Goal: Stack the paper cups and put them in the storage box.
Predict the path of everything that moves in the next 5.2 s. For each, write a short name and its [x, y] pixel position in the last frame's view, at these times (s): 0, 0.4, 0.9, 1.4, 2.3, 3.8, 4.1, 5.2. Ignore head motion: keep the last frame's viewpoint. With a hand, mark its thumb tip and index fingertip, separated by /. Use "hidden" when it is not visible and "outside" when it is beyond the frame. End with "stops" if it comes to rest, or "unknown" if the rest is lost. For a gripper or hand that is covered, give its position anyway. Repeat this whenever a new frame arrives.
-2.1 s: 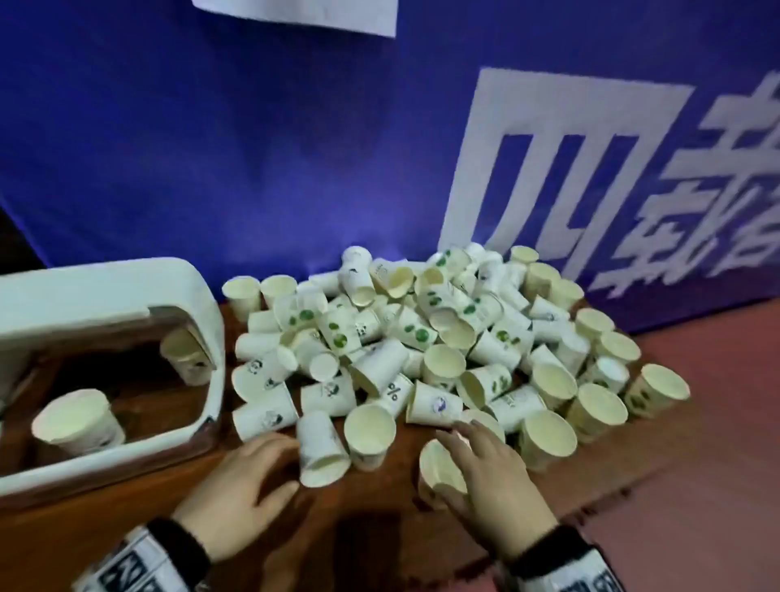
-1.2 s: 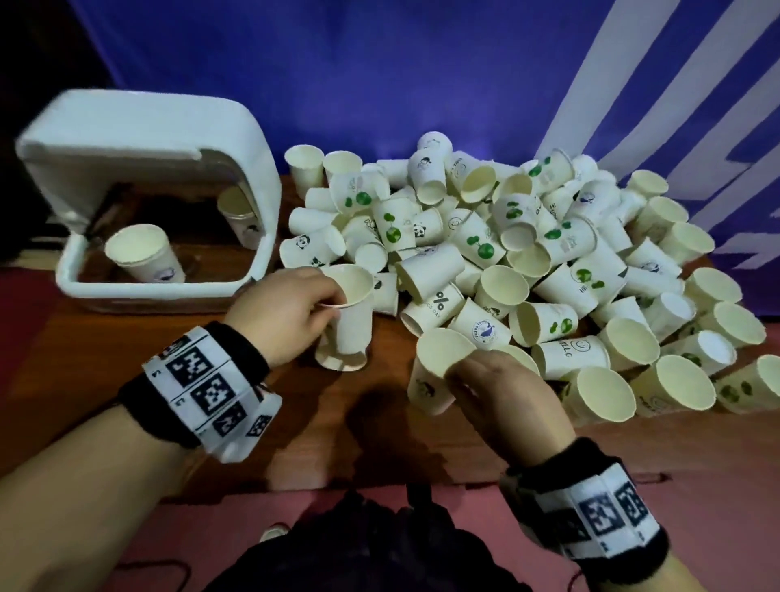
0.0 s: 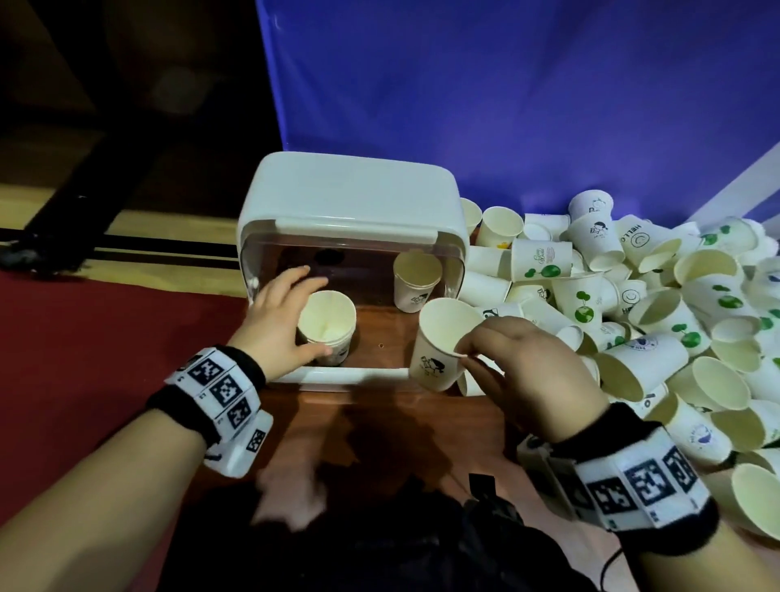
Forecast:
stack of paper cups: [327, 334] [340, 335] [353, 337] [339, 321] [339, 321] [365, 331] [360, 334] [360, 334]
paper cup with cartoon print: [444, 343] [380, 293] [353, 327] hidden hidden hidden hidden hidden
paper cup with cartoon print: [497, 365] [497, 365] [497, 365] [497, 365] [510, 381] hidden hidden hidden
white paper cup: [541, 405] [541, 405] [541, 405] [541, 405] [594, 443] [367, 321] [359, 322] hidden
paper cup with panda print: [495, 321] [495, 321] [495, 321] [495, 321] [495, 321] [495, 321] [500, 318] [522, 307]
left hand: [328, 351]/[324, 286] [356, 365]/[347, 301] [354, 366]/[348, 307] [423, 379]/[428, 339] [510, 413]/[487, 343] [366, 365]/[346, 300] [361, 369]/[333, 286] [525, 336]/[507, 281]
right hand: [462, 359]/[462, 360] [403, 319]/[400, 318] [374, 353]/[357, 350] [517, 384]/[515, 381] [635, 424]/[630, 416] [402, 298]/[396, 291] [395, 317]/[406, 322] [654, 373]/[627, 314]

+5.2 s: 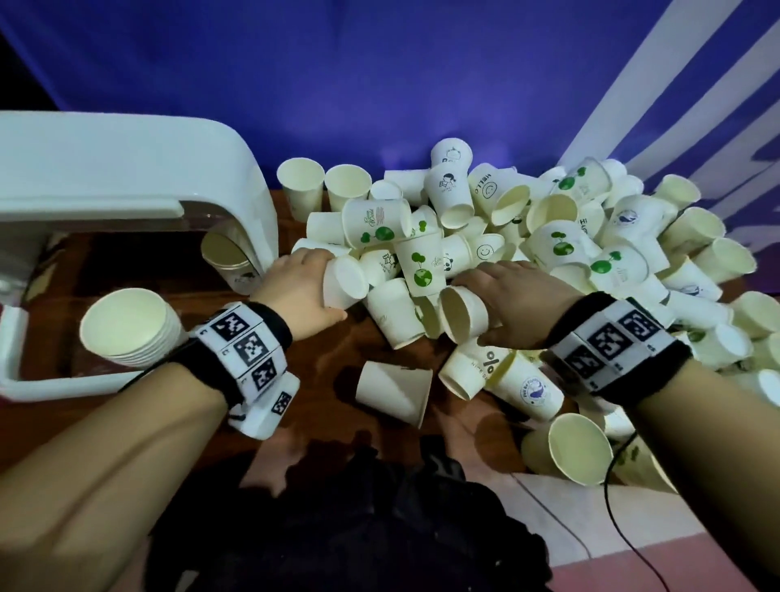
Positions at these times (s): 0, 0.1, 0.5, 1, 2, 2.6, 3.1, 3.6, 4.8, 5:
paper cup with panda print: [339, 278] [328, 275] outside outside [103, 284] [48, 328] hidden hidden hidden hidden
white paper cup: [466, 312] [456, 299] [235, 277] [87, 294] hidden hidden hidden hidden hidden hidden
paper cup with cartoon print: [394, 392] [394, 392] [394, 392] [394, 392] [394, 392] [394, 392] [357, 435] [377, 379] [108, 297] [129, 315]
paper cup with percent sign: [473, 366] [473, 366] hidden hidden hidden hidden [465, 362] [463, 358] [116, 241] [66, 259]
left hand: [345, 309]/[329, 250] [337, 306]/[318, 241] outside outside [123, 336]/[108, 274] [90, 397]/[65, 259] [342, 462]/[371, 392] [379, 419]/[372, 350] [141, 343]/[100, 273] [145, 360]/[112, 283]
right hand: [469, 335]/[447, 274] [455, 332]/[442, 259] [233, 334]/[236, 236] [93, 334]/[104, 257] [134, 363]/[151, 285] [219, 322]/[222, 271] [471, 364]/[490, 329] [464, 338]/[484, 325] [138, 251]/[149, 246] [85, 270]/[99, 264]

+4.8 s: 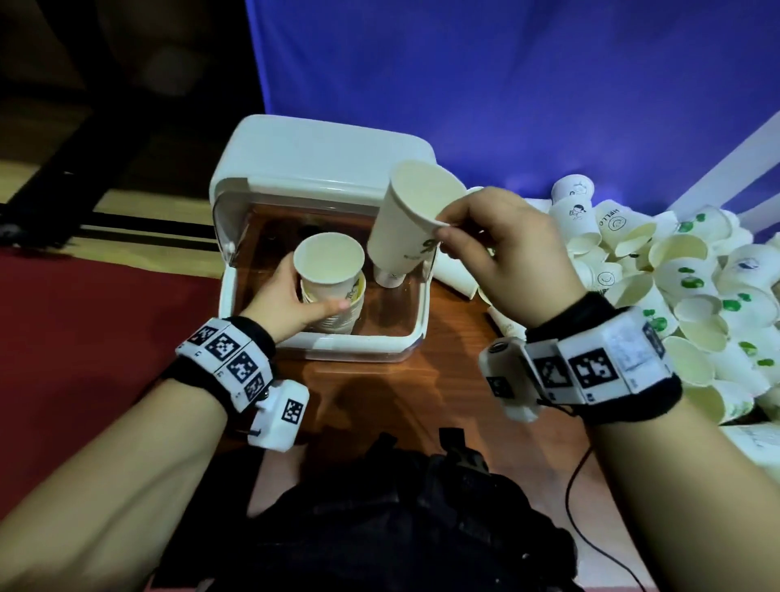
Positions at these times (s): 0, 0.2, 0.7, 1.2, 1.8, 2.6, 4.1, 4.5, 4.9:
stack of paper cups: [334, 308] [333, 298] [334, 288] [316, 287] [316, 287] [316, 287] [335, 284] stops
paper cup with cartoon print: [328, 267] [333, 285] hidden hidden hidden hidden hidden hidden hidden
paper cup with percent sign: [412, 217] [362, 227] [332, 278] hidden hidden hidden hidden hidden hidden
paper cup with blue logo: hidden hidden [639, 404] [679, 415] [714, 425] [527, 298] hidden hidden hidden
paper cup with percent sign: hidden hidden hidden hidden [715, 467] [614, 340] [334, 268] hidden hidden
left hand: [356, 307]/[313, 248] [344, 323]/[320, 258] [343, 322]/[316, 260] [454, 346]/[448, 276] [652, 411]/[635, 399] [444, 277]/[435, 274] [340, 315]/[317, 248] [391, 299]/[372, 201] [516, 262]/[517, 210]
right hand: [441, 225]/[436, 224] [388, 236]/[386, 234] [345, 302]/[336, 295] [545, 351]/[534, 332] [726, 483]/[713, 475] [636, 352]/[630, 343] [361, 290]/[349, 290] [512, 277]/[523, 234] [544, 272]/[580, 255]

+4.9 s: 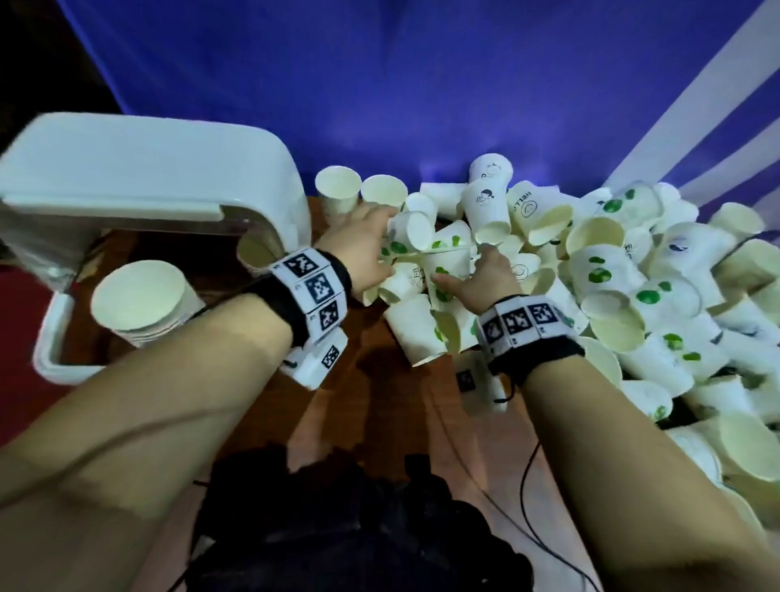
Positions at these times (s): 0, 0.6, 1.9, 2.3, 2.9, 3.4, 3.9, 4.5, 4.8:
stack of paper cups: [146, 303] [146, 303] [146, 303] [146, 303] [149, 331] [151, 304] stops
paper cup with green leaves: [406, 234] [404, 221] [169, 254] [190, 275] [185, 304] hidden hidden hidden hidden
paper cup with green leaves: [448, 266] [462, 261] [163, 237] [81, 213] [97, 262] [128, 294] hidden hidden hidden
paper cup with green leaves: [416, 330] [416, 330] [416, 330] [416, 330] [416, 330] [416, 330] [416, 330] [419, 329] [381, 311]
paper cup with HELLO smiley: [517, 338] [517, 338] [517, 338] [517, 338] [517, 338] hidden hidden [511, 359] [486, 357]
left hand: [392, 267]/[393, 205] [405, 236]/[407, 190] [137, 318]/[114, 248] [139, 331]/[145, 253] [146, 346]/[152, 268] [113, 340]/[83, 241] [325, 341]/[332, 310] [413, 302]/[405, 298] [375, 273]/[371, 278]
right hand: [431, 274]/[481, 250] [447, 259]/[473, 232] [138, 266]/[179, 171] [54, 242]/[108, 144] [75, 288]/[121, 205] [226, 334]/[243, 277] [481, 346]/[476, 328] [492, 329]/[484, 328] [489, 320]/[482, 323]

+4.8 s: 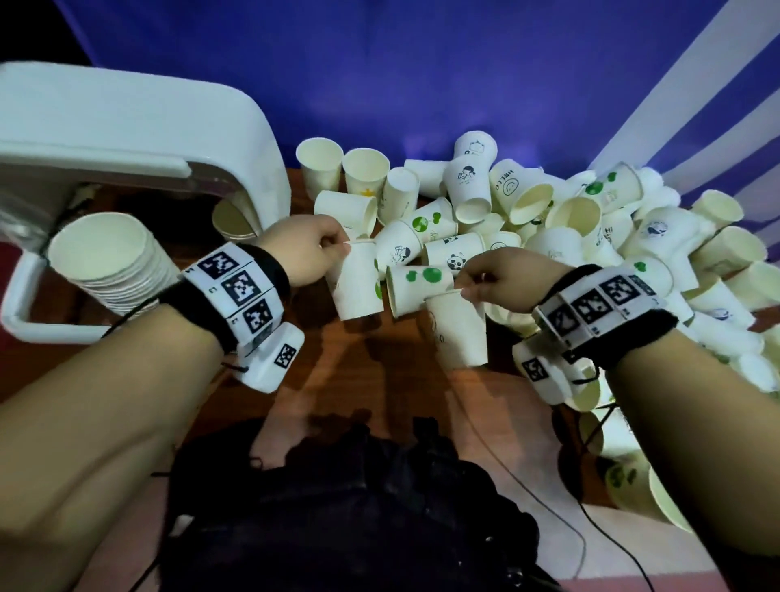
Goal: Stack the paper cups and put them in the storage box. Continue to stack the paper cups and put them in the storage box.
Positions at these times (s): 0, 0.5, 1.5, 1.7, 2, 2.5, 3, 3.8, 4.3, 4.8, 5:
stack of paper cups: [116, 264] [116, 264] [116, 264] [128, 272] [139, 283] [136, 266] [136, 257] [95, 211] [91, 209] [83, 206] [83, 206]
paper cup with green leaves: [355, 280] [290, 253] [101, 244] hidden hidden hidden hidden hidden hidden hidden hidden
paper cup with HELLO smiley: [457, 328] [410, 340] [23, 154] outside [28, 233] [88, 242] hidden hidden hidden hidden hidden
left hand: [349, 241]/[346, 246] [269, 219]/[271, 228] [88, 277]/[98, 253] [101, 295]/[60, 210] [116, 291]/[95, 226] [114, 295]/[93, 229] [120, 304]/[100, 253] [93, 230]/[72, 208] [87, 236]/[59, 206] [170, 252]/[189, 213] [200, 231]/[220, 218]
right hand: [461, 290]/[454, 294] [430, 295]/[428, 302] [117, 152]/[123, 153] [40, 178]/[49, 171] [73, 243]/[78, 240] [119, 257]/[114, 218] [134, 320]/[161, 288] [104, 247]/[128, 227] [110, 244]/[141, 220] [217, 258]/[228, 228] [221, 249]/[230, 220]

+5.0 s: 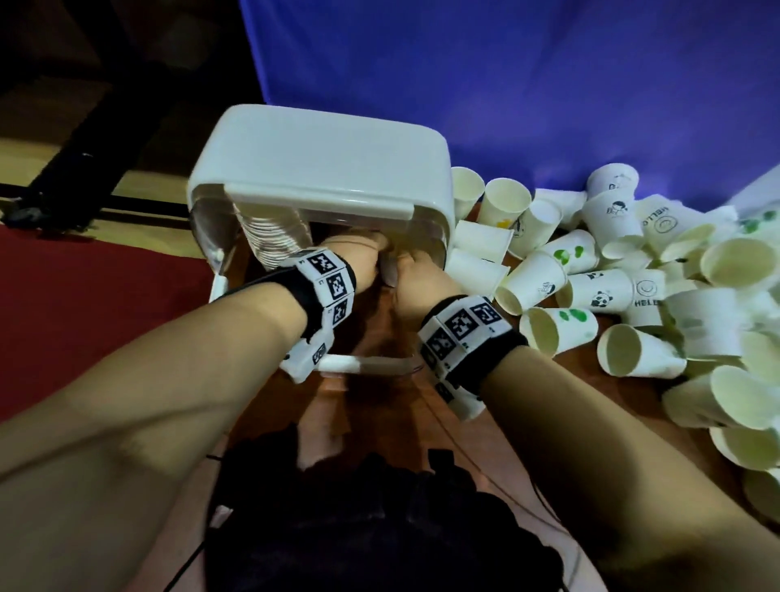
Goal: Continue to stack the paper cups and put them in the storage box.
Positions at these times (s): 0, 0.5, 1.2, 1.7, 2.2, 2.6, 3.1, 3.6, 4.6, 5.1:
paper cup with dark print: [390, 262] [371, 289] [360, 333] [366, 325] stops
paper cup with cartoon print: [475, 273] [475, 273] [475, 273] [504, 289] [499, 291] [511, 283] [340, 276] [363, 310] hidden hidden
paper cup with green leaves: [558, 330] [558, 330] [558, 330] [556, 334] [581, 323] [600, 327] [502, 311] [443, 287] [371, 317] [371, 317]
left hand: [375, 262]/[384, 248] [359, 293]/[358, 288] [354, 317]/[356, 290] [491, 308]/[509, 260] [496, 306]/[492, 269] [536, 309]/[509, 228] [358, 309]/[320, 226] [373, 347]/[351, 271] [380, 347]/[355, 254] [551, 329]/[499, 287]
right hand: [398, 281]/[399, 251] [386, 311]/[379, 298] [402, 347]/[392, 326] [567, 341]/[549, 331] [581, 306]/[563, 301] [626, 309]/[614, 301] [538, 313]/[530, 303] [483, 306]/[473, 296] [421, 339]/[408, 316] [643, 368]/[638, 331]

